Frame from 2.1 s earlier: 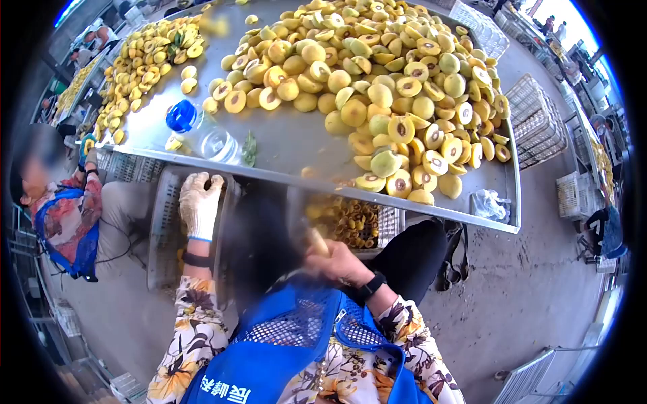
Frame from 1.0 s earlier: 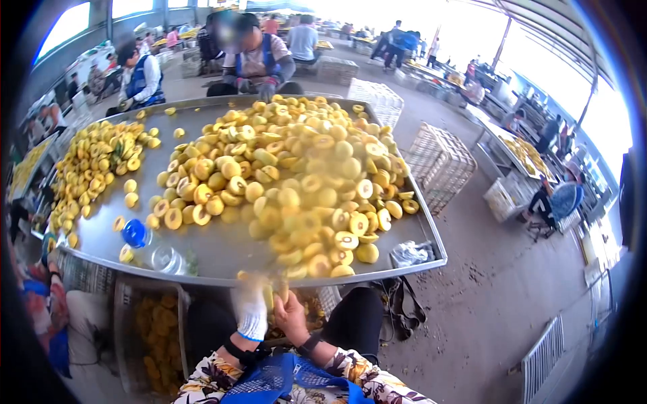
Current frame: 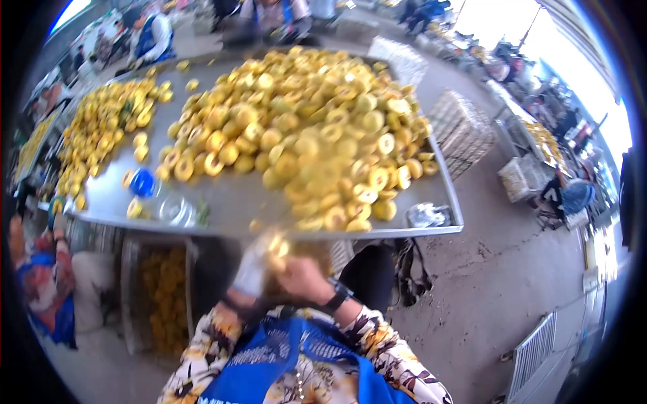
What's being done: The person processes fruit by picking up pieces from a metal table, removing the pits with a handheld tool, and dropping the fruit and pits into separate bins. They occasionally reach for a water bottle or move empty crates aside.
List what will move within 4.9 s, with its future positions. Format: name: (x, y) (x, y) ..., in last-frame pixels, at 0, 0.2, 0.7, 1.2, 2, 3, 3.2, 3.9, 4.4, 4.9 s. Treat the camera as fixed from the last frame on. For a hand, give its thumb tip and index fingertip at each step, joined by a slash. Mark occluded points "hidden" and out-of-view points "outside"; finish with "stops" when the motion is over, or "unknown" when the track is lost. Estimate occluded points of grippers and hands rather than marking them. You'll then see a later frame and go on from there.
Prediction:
wooden-handled pitting tool: (278, 263) (291, 262) (287, 260) (284, 265) (279, 269) (276, 272) (277, 274) (278, 275) (281, 276) (286, 272)
yellow peach half: (277, 247) (262, 240) (275, 244) (274, 245) (277, 246) (274, 251) (276, 254) (281, 255) (283, 256) (215, 259)
left hand: (268, 240)/(278, 236) (253, 226)/(262, 221) (260, 230)/(275, 228) (270, 231)/(280, 233) (275, 232)/(279, 233) (269, 236)/(273, 235) (272, 240)/(276, 236) (277, 243)/(282, 242) (278, 240)/(285, 239) (198, 237)/(211, 247)
right hand: (278, 270)/(283, 265) (280, 275)/(294, 257) (285, 276)/(289, 266) (277, 279)/(276, 277) (273, 285)/(271, 281) (272, 289)/(272, 286) (270, 292)/(271, 288) (276, 292)/(268, 289) (277, 294)/(272, 289) (282, 293)/(278, 288)

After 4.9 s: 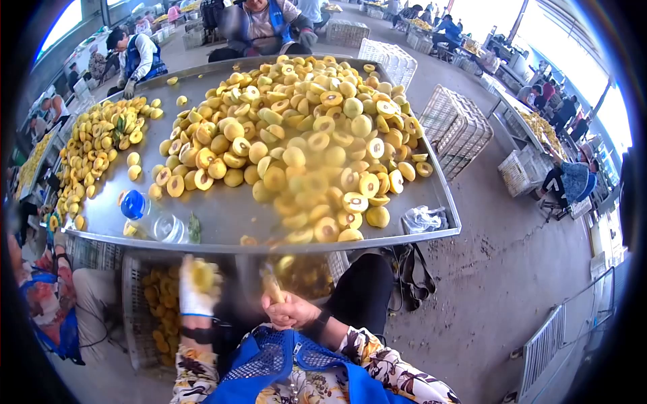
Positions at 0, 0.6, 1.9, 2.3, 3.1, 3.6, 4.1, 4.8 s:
wooden-handled pitting tool: (273, 288) (288, 282) (289, 262) (280, 273) (279, 285) (271, 286) (270, 288) (262, 292)
yellow peach half: hidden (303, 215) (259, 255) (268, 259) (272, 264) (266, 262) (268, 265) (248, 267)
left hand: (186, 256)/(200, 265) (314, 222)/(298, 216) (242, 241)/(259, 241) (253, 249)/(261, 242) (267, 254)/(272, 250) (258, 250)/(263, 250) (261, 249)/(267, 250) (226, 250)/(236, 252)
right hand: (269, 309)/(265, 304) (283, 294)/(285, 292) (282, 271)/(293, 268) (279, 289)/(287, 285) (274, 297)/(277, 291) (263, 299)/(264, 296) (264, 304)/(261, 300) (264, 310)/(258, 307)

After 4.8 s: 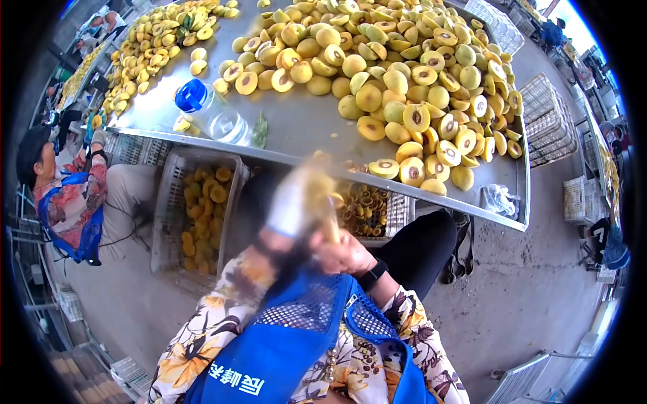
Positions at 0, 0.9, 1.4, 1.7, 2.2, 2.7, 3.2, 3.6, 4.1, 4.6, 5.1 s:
wooden-handled pitting tool: (331, 225) (390, 213) (387, 186) (380, 201) (358, 216) (359, 230) (371, 219) (417, 209) (399, 188) (378, 209) (365, 212)
yellow peach half: hidden hidden (359, 192) (357, 174) (360, 187) (340, 182) hidden hidden hidden hidden hidden
yellow peach half: (383, 169) (383, 169) (383, 169) (383, 169) (383, 169) (383, 169) (383, 169) (387, 156) (368, 205) (358, 180) (366, 187)
left hand: (299, 164)/(310, 169) (375, 127)/(369, 119) (355, 159)/(368, 163) (341, 146)/(355, 150) (359, 167)/(361, 167) (324, 156)/(338, 165) (383, 168)/(369, 157) (394, 165)/(393, 150) (369, 181)/(374, 165) (351, 160)/(363, 162) (365, 183)/(364, 167)
right hand: (326, 247)/(321, 241) (375, 221)/(376, 213) (372, 188)/(383, 175) (369, 212)/(383, 212) (350, 230)/(358, 226) (354, 252)/(344, 249) (358, 231)/(355, 227) (396, 218)/(396, 210) (384, 203)/(375, 191) (366, 218)/(378, 215) (352, 232)/(363, 224)

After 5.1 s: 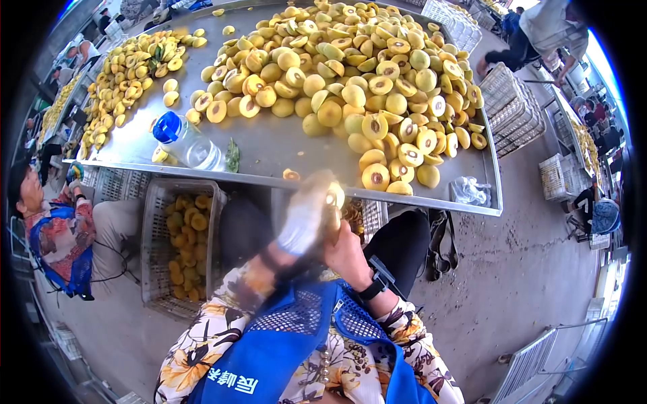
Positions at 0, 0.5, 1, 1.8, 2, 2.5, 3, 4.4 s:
wooden-handled pitting tool: (335, 219) (344, 221) (373, 223) (403, 217) (422, 208) (430, 209) (424, 219) (329, 212)
stack of empty white crates: (512, 109) (512, 109) (512, 109) (537, 207) (532, 203) (532, 213) (514, 299) (486, 336)
yellow peach half: (333, 196) (344, 194) (377, 200) (398, 184) (413, 178) (424, 178) (418, 184) (323, 190)
left hand: (330, 192)/(328, 178) (343, 172)/(346, 175) (379, 176)/(381, 181) (402, 157)/(402, 167) (418, 151)/(417, 159) (429, 151)/(428, 160) (418, 158)/(421, 167) (322, 173)/(324, 178)
right hand: (324, 239)/(334, 230) (333, 233)/(343, 233) (367, 239)/(374, 237) (538, 210)/(555, 206) (539, 197)/(545, 194) (548, 227)/(550, 221) (524, 342)/(525, 341) (321, 225)/(324, 223)

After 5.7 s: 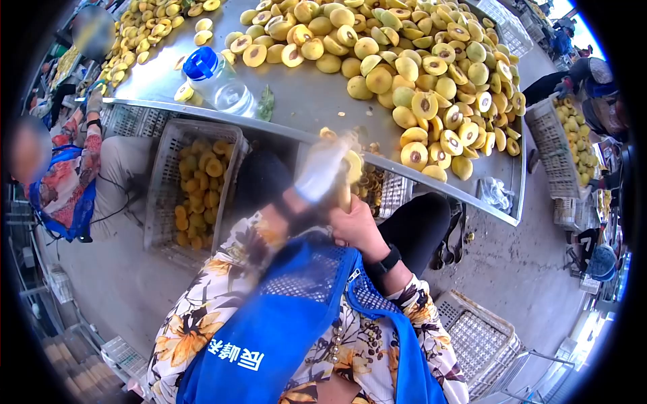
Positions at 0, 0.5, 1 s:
left hand: (348, 139)/(353, 152) (349, 154)/(352, 154) (353, 152)/(354, 159)
right hand: (332, 210)/(332, 208) (320, 218)/(322, 211) (322, 221)/(322, 210)

